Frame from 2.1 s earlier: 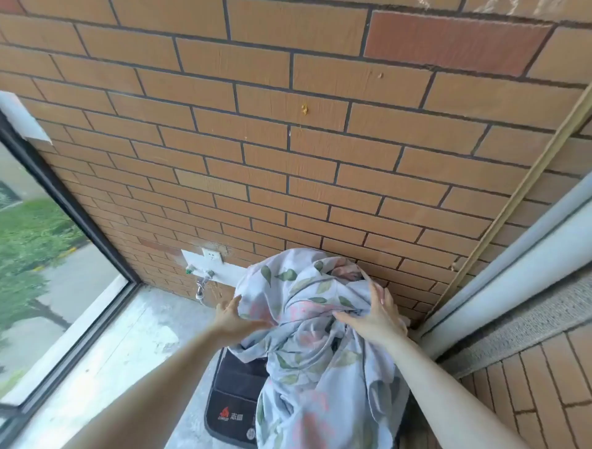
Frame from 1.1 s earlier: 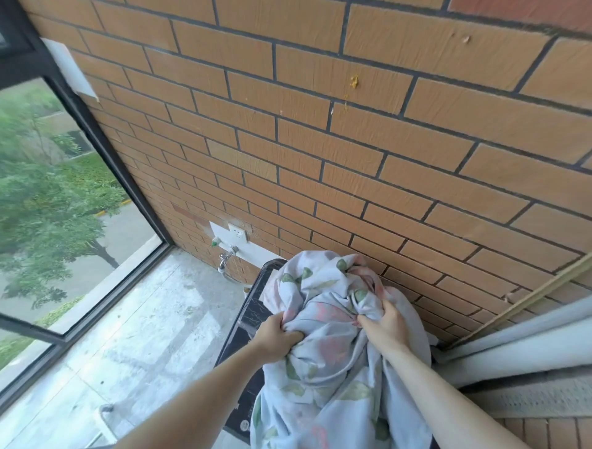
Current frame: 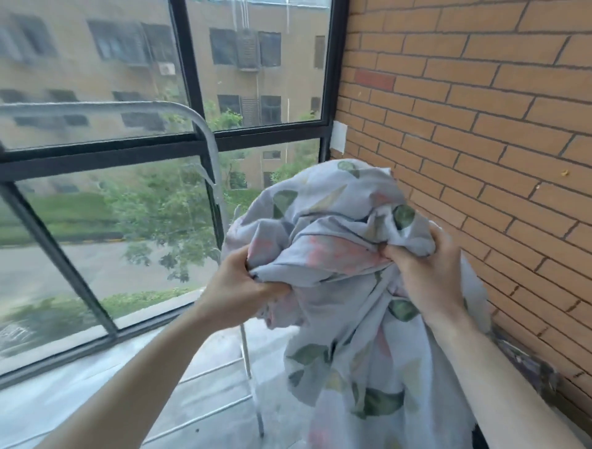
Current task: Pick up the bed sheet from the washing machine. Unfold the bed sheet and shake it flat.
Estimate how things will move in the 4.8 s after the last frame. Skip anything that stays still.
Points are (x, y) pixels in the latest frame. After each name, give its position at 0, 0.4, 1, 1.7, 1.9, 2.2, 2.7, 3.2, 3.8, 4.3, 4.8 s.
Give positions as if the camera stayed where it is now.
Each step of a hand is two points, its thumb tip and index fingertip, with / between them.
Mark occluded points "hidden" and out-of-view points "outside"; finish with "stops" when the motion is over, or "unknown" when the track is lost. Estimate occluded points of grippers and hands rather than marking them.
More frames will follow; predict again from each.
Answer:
floral bed sheet: (356, 301) (212, 337) outside outside outside outside outside outside outside hidden outside
left hand: (283, 291)/(287, 271) (126, 361)/(114, 329) outside outside outside outside outside outside outside outside outside
right hand: (384, 247)/(391, 237) (236, 270)/(244, 257) (80, 383)/(94, 360) outside outside outside outside outside outside outside outside

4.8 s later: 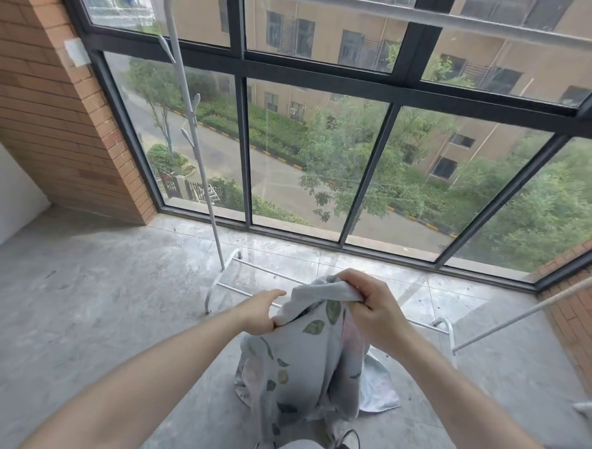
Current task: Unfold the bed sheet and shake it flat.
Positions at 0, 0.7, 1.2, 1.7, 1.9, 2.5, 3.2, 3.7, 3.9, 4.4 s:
floral bed sheet: (305, 361) (315, 360) (313, 356) (311, 345) (302, 337) (318, 342) (321, 347) (310, 337) (303, 331) (297, 329)
left hand: (273, 322)/(282, 299) (307, 271)/(317, 269) (267, 353)/(260, 338) (238, 249)/(247, 254) (279, 201)/(282, 207) (276, 220)/(272, 238) (273, 301)/(257, 321) (269, 214)/(263, 217) (287, 204)/(276, 207) (266, 223)/(259, 212)
right hand: (352, 299)/(330, 292) (352, 321)/(354, 277) (356, 294)/(351, 293) (399, 310)/(397, 314) (358, 321)/(358, 303) (354, 256)/(356, 277) (359, 259)/(353, 271) (337, 303)/(333, 314) (334, 305)/(332, 308) (305, 257)/(302, 260)

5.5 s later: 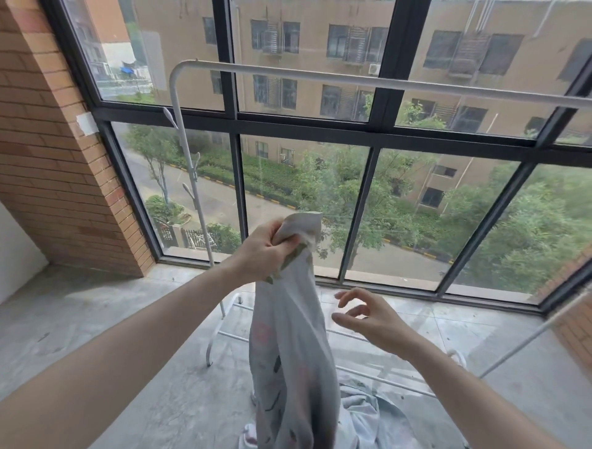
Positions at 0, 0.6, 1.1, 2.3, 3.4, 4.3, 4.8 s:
floral bed sheet: (296, 347) (295, 290) (335, 216) (309, 212) (340, 200) (338, 188) (319, 184)
left hand: (295, 241)/(299, 240) (261, 179)/(251, 196) (223, 109)/(224, 118) (236, 66)/(217, 93) (347, 89)/(358, 80) (311, 37)/(298, 50) (306, 37)/(287, 55)
right hand: (333, 313)/(339, 307) (339, 245)/(339, 260) (367, 32)/(379, 60) (408, 153)/(419, 176) (361, 82)/(388, 112) (446, 110)/(445, 131) (397, 172)/(392, 167)

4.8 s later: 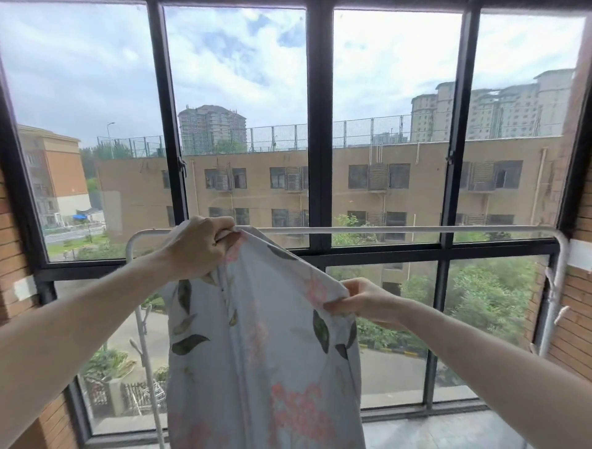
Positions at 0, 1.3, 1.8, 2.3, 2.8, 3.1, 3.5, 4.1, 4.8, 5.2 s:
floral bed sheet: (264, 338) (289, 343) (294, 345) (285, 338) (315, 328) (318, 347) (290, 355) (269, 349) (238, 358) (234, 365)
left hand: (238, 234)/(225, 247) (265, 229)/(257, 238) (248, 245)/(232, 251) (216, 212)/(204, 220) (241, 217)/(217, 229) (261, 222)/(242, 233) (290, 249)/(270, 253) (195, 235)/(161, 253) (206, 253)/(168, 265) (190, 241)/(195, 256)
right hand: (327, 312)/(323, 306) (313, 275)/(325, 279) (365, 232)/(389, 241) (369, 302)/(374, 302) (396, 211)/(426, 210) (372, 283)/(385, 261) (326, 263)/(331, 272) (356, 252)/(365, 258) (268, 262)/(273, 282) (273, 270)/(266, 283)

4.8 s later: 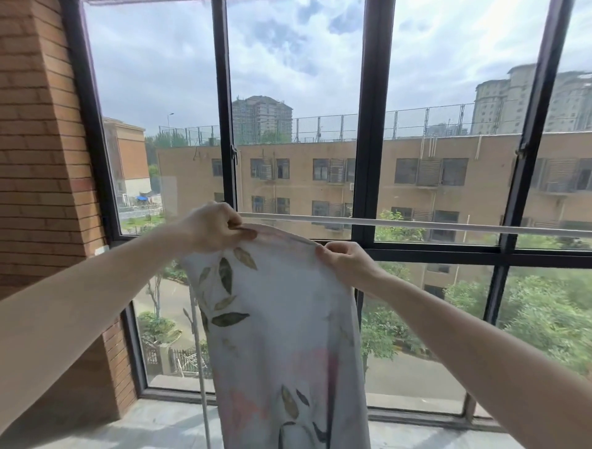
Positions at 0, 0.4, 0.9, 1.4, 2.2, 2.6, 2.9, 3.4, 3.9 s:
floral bed sheet: (282, 333) (278, 339) (291, 349) (296, 345) (321, 302) (302, 322) (327, 326) (324, 333) (351, 319)
left hand: (258, 233)/(225, 241) (245, 221)/(249, 235) (302, 251)/(297, 239) (301, 218)/(304, 231) (253, 204)/(220, 213) (287, 266)/(301, 243) (314, 243)/(316, 251) (311, 229)/(312, 239) (247, 250)/(251, 257)
right hand: (314, 247)/(318, 267) (318, 256)/(311, 267) (315, 225)/(322, 245) (319, 310)/(330, 330) (392, 205)/(428, 207) (355, 220)/(377, 227) (336, 223)/(355, 231) (362, 306)/(367, 326) (407, 190)/(410, 208)

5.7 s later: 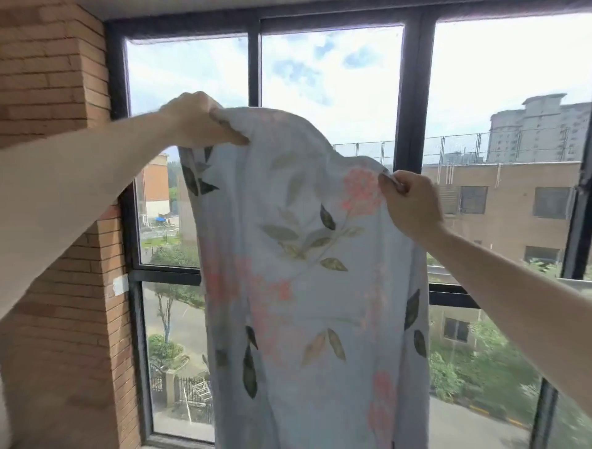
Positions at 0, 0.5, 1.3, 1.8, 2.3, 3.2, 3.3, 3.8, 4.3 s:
floral bed sheet: (310, 282) (273, 338) (251, 356) (270, 367) (279, 365) (270, 378) (273, 373) (269, 359) (302, 332)
left hand: (238, 142)/(222, 146) (208, 201)/(191, 221) (199, 227)/(179, 231) (274, 266)/(284, 226) (253, 248)/(252, 244) (279, 289)/(295, 221) (294, 293)/(306, 247) (274, 218)/(258, 230) (230, 198)/(203, 208)
right hand: (385, 173)/(404, 200) (362, 227)/(393, 254) (329, 227)/(360, 256) (288, 235)/(313, 258) (338, 234)/(366, 264) (298, 233)/(326, 256) (291, 230)/(316, 258) (325, 337)/(332, 357) (362, 174)/(392, 187)

